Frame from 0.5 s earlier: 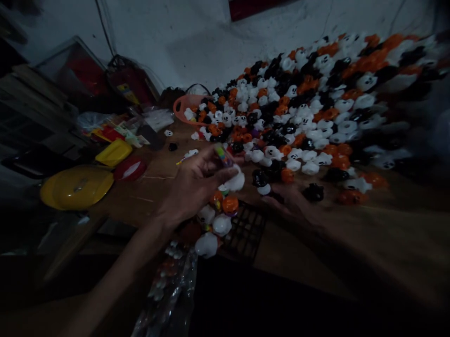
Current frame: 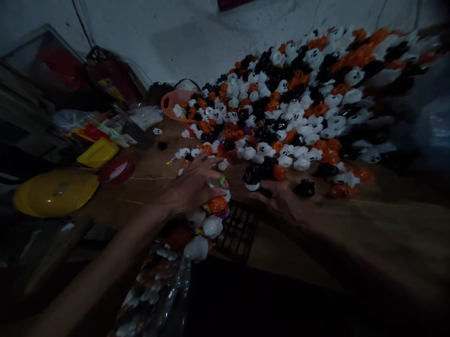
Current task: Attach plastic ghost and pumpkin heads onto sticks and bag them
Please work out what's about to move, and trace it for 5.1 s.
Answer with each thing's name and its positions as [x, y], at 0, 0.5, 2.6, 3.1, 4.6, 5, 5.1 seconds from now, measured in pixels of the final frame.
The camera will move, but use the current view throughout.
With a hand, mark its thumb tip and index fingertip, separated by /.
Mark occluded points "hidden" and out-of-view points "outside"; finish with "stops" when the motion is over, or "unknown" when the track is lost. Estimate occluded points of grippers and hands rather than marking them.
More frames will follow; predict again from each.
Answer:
black head on stick with white collar: [252, 179] [237, 184] [230, 190] [230, 190] hidden hidden hidden
right hand: [252, 194]/[250, 194] [234, 197]/[233, 195] [236, 199]/[232, 201] [235, 203]/[229, 200] [238, 204]/[237, 208] [234, 195]/[230, 186] [237, 188]/[231, 177]

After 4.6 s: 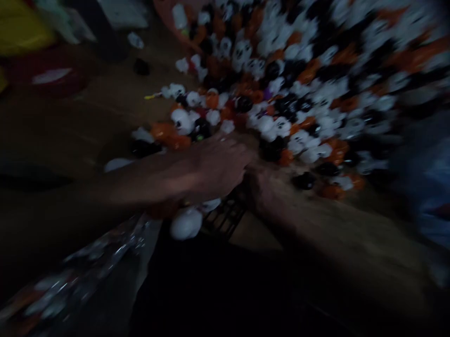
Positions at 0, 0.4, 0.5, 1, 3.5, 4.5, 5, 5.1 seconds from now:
orange pumpkin head on candy stick: hidden hidden hidden hidden [189, 263] [231, 224] [233, 226] [246, 220]
left hand: [241, 171]/[238, 175] [251, 157]/[250, 156] [256, 151]/[254, 147] [277, 154]/[286, 115] [201, 277]/[199, 255] [240, 257]/[237, 247] [244, 261]/[229, 240] [236, 263]/[224, 241]
right hand: [235, 180]/[232, 184] [231, 169]/[227, 157] [236, 162]/[233, 147] [256, 162]/[241, 157] [295, 210]/[288, 202] [251, 270]/[239, 269] [242, 267]/[239, 268] [243, 259]/[242, 264]

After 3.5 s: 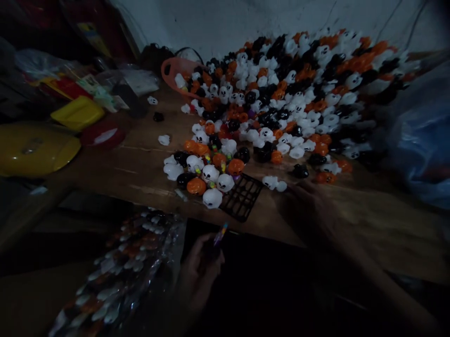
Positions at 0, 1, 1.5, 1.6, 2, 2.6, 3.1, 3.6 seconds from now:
orange pumpkin head on candy stick: [213, 249] [240, 216] [239, 222] [247, 215] [235, 194] [227, 197] [227, 203] [227, 203]
white ghost head on stick with white collar: [276, 184] [276, 184] [276, 184] [276, 184] [276, 184] [276, 184] [276, 184] [256, 186]
left hand: [222, 250]/[219, 239] [246, 228]/[245, 226] [250, 232]/[239, 221] [245, 235]/[235, 223] [225, 222]/[225, 209] [227, 218]/[228, 212] [233, 215]/[226, 213] [230, 213]/[227, 213]
right hand: [291, 194]/[285, 190] [257, 240]/[249, 242] [251, 239]/[249, 242] [251, 233]/[252, 239] [232, 207]/[234, 209] [233, 212]/[229, 214] [294, 194]/[290, 187] [249, 197]/[246, 194]

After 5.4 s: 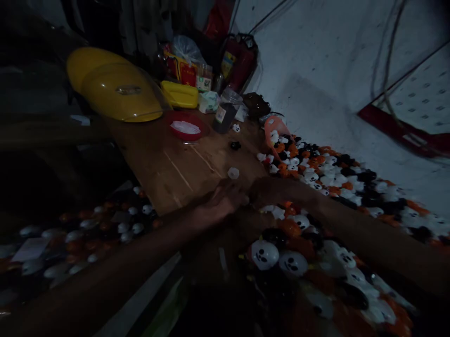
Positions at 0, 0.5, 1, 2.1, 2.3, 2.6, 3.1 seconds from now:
white ghost head on stick with green collar: hidden [364, 194] hidden outside outside outside [370, 336]
right hand: [255, 204]/[259, 206] [359, 203]/[347, 197] unknown

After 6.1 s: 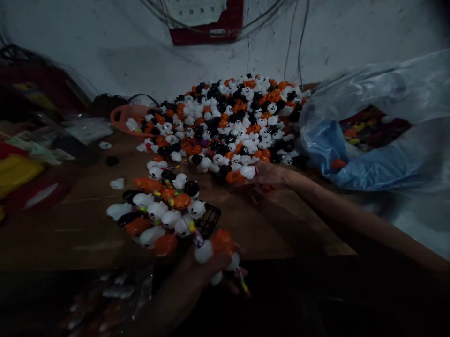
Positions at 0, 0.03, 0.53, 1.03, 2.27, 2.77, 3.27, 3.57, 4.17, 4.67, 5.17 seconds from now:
white ghost head on candy stick with white collar: [207, 254] [207, 253] [209, 258] [198, 262] [174, 277] [178, 269] [181, 261] [178, 277] [207, 301] [217, 245] [211, 232]
orange pumpkin head on stick with white collar: [227, 249] [227, 249] [225, 251] [215, 251] [193, 261] [192, 266] [195, 255] [199, 261] [202, 263] [204, 264] [168, 275]
orange pumpkin head on stick with red collar: [264, 187] [264, 187] [264, 187] [237, 184] [212, 192] [224, 177] [206, 190] [207, 193] [203, 195] stops
white ghost head on stick with red collar: [250, 172] [249, 174] [266, 196] [273, 183] stops
right hand: [247, 183]/[248, 180] [247, 180]/[248, 177] [271, 201]/[266, 190] [250, 195]/[247, 196] [209, 204]/[207, 204] [217, 189]/[214, 191] [210, 203]/[207, 203] [209, 204]/[207, 205] [214, 287]/[201, 287] [244, 246]/[237, 244] [205, 247]/[204, 244]

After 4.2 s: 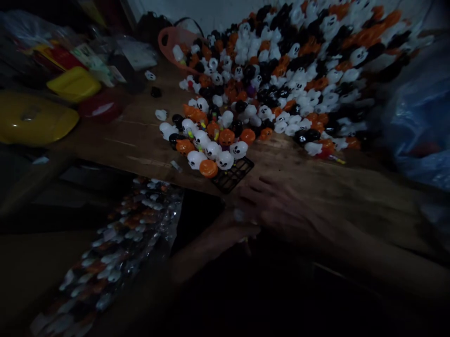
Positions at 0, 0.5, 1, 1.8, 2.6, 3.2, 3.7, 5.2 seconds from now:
white ghost head on candy stick with white collar: [240, 217] [251, 183] [248, 170] hidden [224, 180] [224, 180] [224, 180] hidden
orange pumpkin head on stick with white collar: [233, 194] [233, 197] [200, 195] [207, 198] [197, 208] [210, 211] [267, 158] [232, 161]
left hand: [263, 233]/[260, 234] [239, 206]/[245, 208] [213, 195]/[217, 190] [217, 196]/[222, 197] [212, 213]/[215, 202] [231, 218]/[225, 195] [223, 181]/[233, 157] [240, 164]/[252, 142]
right hand: [245, 212]/[233, 208] [275, 193]/[268, 190] [236, 184]/[235, 182] unknown

